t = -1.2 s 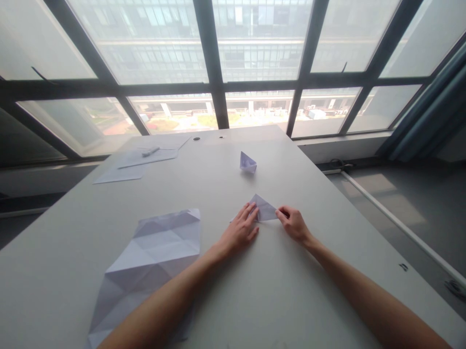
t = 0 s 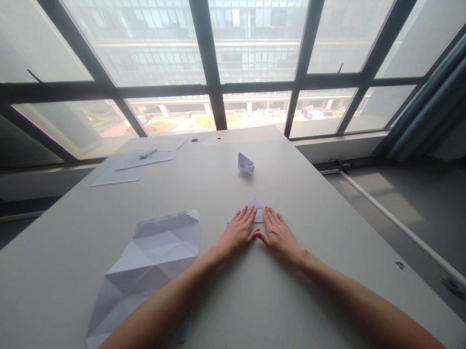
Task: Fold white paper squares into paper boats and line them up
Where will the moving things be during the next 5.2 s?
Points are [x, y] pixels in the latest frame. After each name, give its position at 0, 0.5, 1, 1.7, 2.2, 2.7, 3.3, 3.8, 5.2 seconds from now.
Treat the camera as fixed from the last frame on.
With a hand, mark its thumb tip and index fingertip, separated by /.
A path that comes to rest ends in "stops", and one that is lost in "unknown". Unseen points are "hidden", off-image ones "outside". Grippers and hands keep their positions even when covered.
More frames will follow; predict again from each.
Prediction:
white paper folded into a boat: [256, 212] [257, 216] [259, 219] [261, 219] [261, 218] [259, 213] [256, 211] [256, 209] [256, 224]
left hand: [260, 231]/[258, 211] [252, 221]/[256, 217] [258, 231]/[260, 213] unknown
right hand: [254, 233]/[262, 212] [264, 223]/[264, 208] [267, 221]/[266, 206] [269, 219]/[270, 203] [269, 218]/[270, 205] [269, 218]/[270, 208] [271, 218]/[267, 211] [269, 214]/[268, 208] [259, 241]/[255, 239]

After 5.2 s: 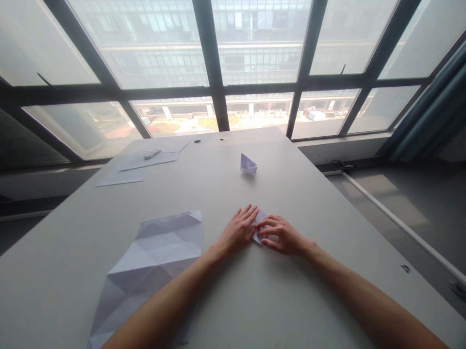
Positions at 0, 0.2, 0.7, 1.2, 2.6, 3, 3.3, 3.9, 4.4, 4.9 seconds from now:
left hand: [254, 226]/[260, 211] [255, 229]/[259, 213] [256, 229]/[259, 214] [258, 232]/[259, 214] [245, 225]/[255, 218] [246, 225]/[254, 213] [247, 223]/[253, 212] [251, 221]/[253, 213] [248, 214]/[249, 213] [246, 216]/[250, 206]
right hand: [262, 242]/[258, 240] [265, 229]/[261, 228] [274, 217]/[268, 212] [269, 225]/[262, 218] [280, 217]/[270, 218] [278, 217]/[270, 218] [278, 214]/[270, 213] [276, 212]/[271, 212] [274, 215]/[269, 211] [263, 227]/[260, 212]

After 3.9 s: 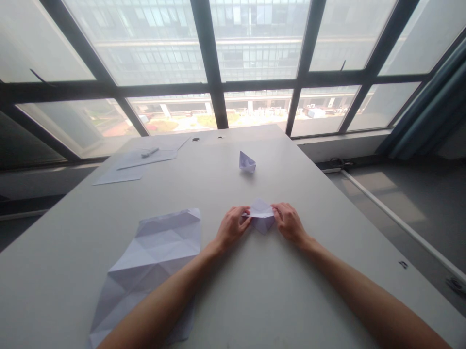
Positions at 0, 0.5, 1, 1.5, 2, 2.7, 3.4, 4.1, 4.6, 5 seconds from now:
white paper folded into a boat: [261, 215] [260, 219] [256, 221] [258, 223] [258, 221] [258, 222] [260, 228] [263, 220] [263, 215] [262, 219]
left hand: [250, 219]/[252, 211] [247, 212]/[248, 211] [245, 214]/[249, 204] [263, 232]/[259, 210] [262, 231]/[262, 213] [259, 230]/[257, 210] [264, 243]/[264, 215] [261, 231]/[266, 213] [262, 229]/[260, 203] [259, 231]/[269, 213]
right hand: [275, 210]/[270, 209] [273, 213]/[268, 209] [262, 225]/[259, 210] [261, 230]/[256, 210] [263, 224]/[258, 219] [267, 222]/[258, 214] [267, 223]/[262, 218] [269, 219]/[269, 217] [269, 216]/[269, 210] [264, 218]/[269, 208]

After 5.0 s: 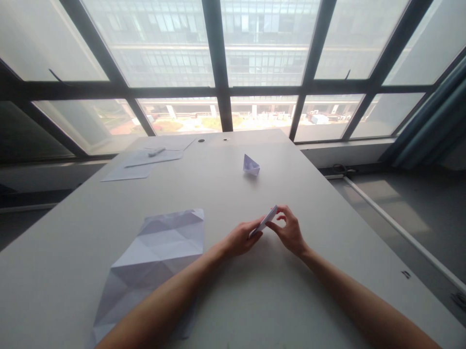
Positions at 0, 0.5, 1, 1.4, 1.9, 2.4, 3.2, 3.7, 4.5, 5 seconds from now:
left hand: [262, 234]/[272, 216] [254, 222]/[265, 215] [264, 238]/[266, 215] [263, 237]/[262, 215] [263, 238]/[261, 214] [263, 237]/[261, 213] [256, 226]/[260, 214] stops
right hand: [267, 221]/[272, 211] [274, 220]/[271, 222] [260, 233]/[260, 214] [264, 232]/[272, 213] [260, 236]/[262, 216] [262, 231]/[267, 214] [264, 231]/[264, 214] [263, 230]/[263, 214] [261, 233]/[259, 216] [262, 233]/[259, 216]

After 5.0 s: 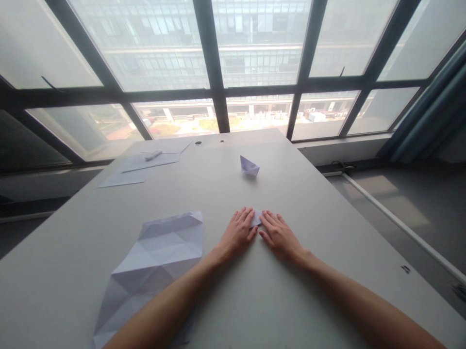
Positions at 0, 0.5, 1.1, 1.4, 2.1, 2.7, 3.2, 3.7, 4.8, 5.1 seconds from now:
left hand: [256, 228]/[257, 214] [258, 228]/[257, 215] [257, 225]/[256, 213] [257, 224]/[257, 213] [254, 220]/[256, 212] [248, 223]/[257, 217] [257, 230]/[257, 213] [258, 230]/[258, 212] stops
right hand: [262, 233]/[259, 217] [266, 229]/[260, 220] [268, 225]/[264, 216] [271, 225]/[265, 217] [273, 221]/[269, 209] [270, 223]/[263, 220] [262, 231]/[258, 225] [264, 228]/[260, 220] stops

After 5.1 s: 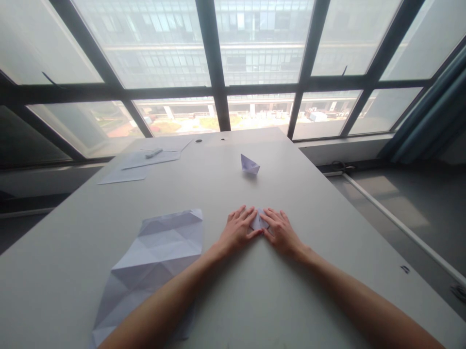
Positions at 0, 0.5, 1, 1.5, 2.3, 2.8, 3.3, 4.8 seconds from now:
white paper folded into a boat: [258, 222] [259, 221] [256, 236] [258, 240] [259, 228] [258, 212] [258, 209] [258, 223]
left hand: [260, 230]/[259, 211] [260, 231]/[262, 211] [256, 225]/[256, 217] [260, 227]/[260, 222] [253, 214]/[253, 211] [237, 204]/[233, 198] [243, 208]/[235, 193] [256, 220]/[259, 214]
right hand: [264, 229]/[258, 215] [265, 228]/[259, 216] [262, 227]/[258, 220] [261, 226]/[263, 234] [270, 216]/[269, 224] [281, 206]/[279, 209] [282, 205]/[282, 207] [261, 233]/[263, 235]

